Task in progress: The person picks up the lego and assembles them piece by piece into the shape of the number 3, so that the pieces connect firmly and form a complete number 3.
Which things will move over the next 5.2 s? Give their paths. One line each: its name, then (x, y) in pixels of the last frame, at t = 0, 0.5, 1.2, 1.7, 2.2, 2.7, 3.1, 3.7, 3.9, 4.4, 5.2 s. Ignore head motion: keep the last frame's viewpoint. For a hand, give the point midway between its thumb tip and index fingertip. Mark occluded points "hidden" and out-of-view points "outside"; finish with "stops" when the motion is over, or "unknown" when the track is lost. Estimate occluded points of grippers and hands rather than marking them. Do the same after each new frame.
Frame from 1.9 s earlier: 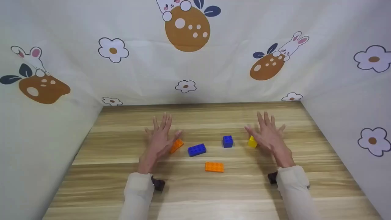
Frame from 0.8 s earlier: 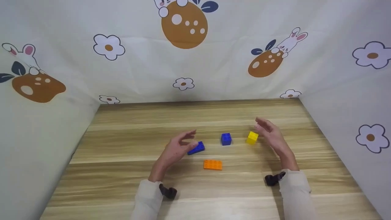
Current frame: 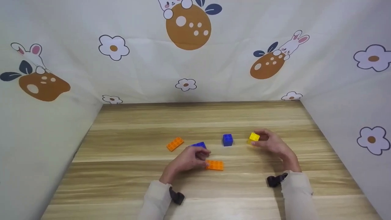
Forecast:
yellow square lego brick: (254, 139) (252, 139) (247, 134) (237, 138) (228, 144) (222, 153) (221, 158) stops
right hand: (251, 139) (251, 140) (245, 136) (235, 139) (226, 147) (220, 155) (219, 160) (219, 163) stops

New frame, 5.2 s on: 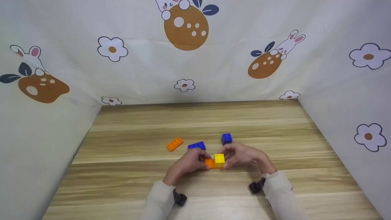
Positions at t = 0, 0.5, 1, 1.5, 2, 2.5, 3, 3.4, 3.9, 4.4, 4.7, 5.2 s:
long blue lego brick: (197, 145) (197, 145) (197, 145) (196, 148) (197, 146) (202, 144) (211, 149) (215, 154) stops
left hand: (208, 165) (195, 150) (191, 146) (193, 150) (192, 149) (197, 146) (206, 150) (209, 155) (210, 156) stops

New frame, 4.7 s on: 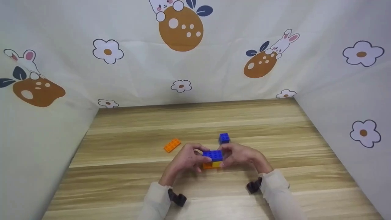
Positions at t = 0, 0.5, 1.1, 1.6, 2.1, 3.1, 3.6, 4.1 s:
right hand: (217, 162) (218, 164) (218, 164) (217, 164) (218, 157) (226, 133) (224, 136) (224, 140)

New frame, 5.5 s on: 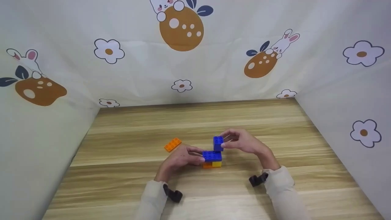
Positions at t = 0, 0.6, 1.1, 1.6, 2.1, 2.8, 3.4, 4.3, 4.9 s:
left hand: (202, 158) (203, 158) (203, 157) (204, 157) (203, 158) (191, 150) (170, 139) (170, 146) (170, 148)
right hand: (218, 143) (217, 150) (219, 152) (218, 153) (218, 153) (217, 156) stops

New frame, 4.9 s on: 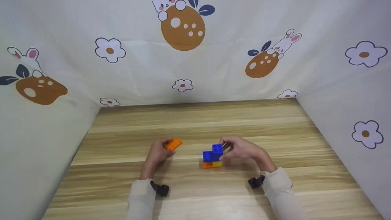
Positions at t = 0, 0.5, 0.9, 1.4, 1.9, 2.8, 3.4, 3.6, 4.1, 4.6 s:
flat orange lego plate: (174, 144) (176, 142) (181, 138) (194, 138) (208, 142) (214, 146) stops
left hand: (171, 148) (172, 145) (177, 141) (190, 140) (203, 145) (208, 145) (208, 147) stops

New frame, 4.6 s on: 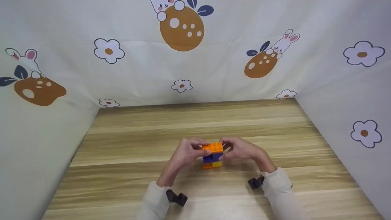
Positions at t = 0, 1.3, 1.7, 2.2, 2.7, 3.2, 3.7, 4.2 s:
flat orange lego plate: (209, 166) (210, 164) (210, 161) (211, 155) (214, 152) (213, 154) stops
yellow square lego brick: (217, 164) (217, 162) (216, 156) (216, 147) (217, 144) (216, 147) stops
long blue lego brick: (211, 159) (211, 157) (211, 147) (211, 138) (210, 137) (210, 141) (211, 143) (209, 144)
blue square lego brick: (217, 155) (217, 153) (218, 141) (218, 130) (214, 128) (215, 133) (216, 136) (214, 137)
flat orange lego plate: (213, 148) (213, 144) (213, 132) (213, 123) (209, 123) (211, 128) (211, 131) (209, 133)
left hand: (208, 149) (207, 145) (200, 136) (203, 142) (205, 147) (205, 149) (205, 153) (204, 152)
right hand: (217, 156) (215, 157) (215, 148) (217, 138) (217, 134) (217, 142) (216, 144) (217, 145)

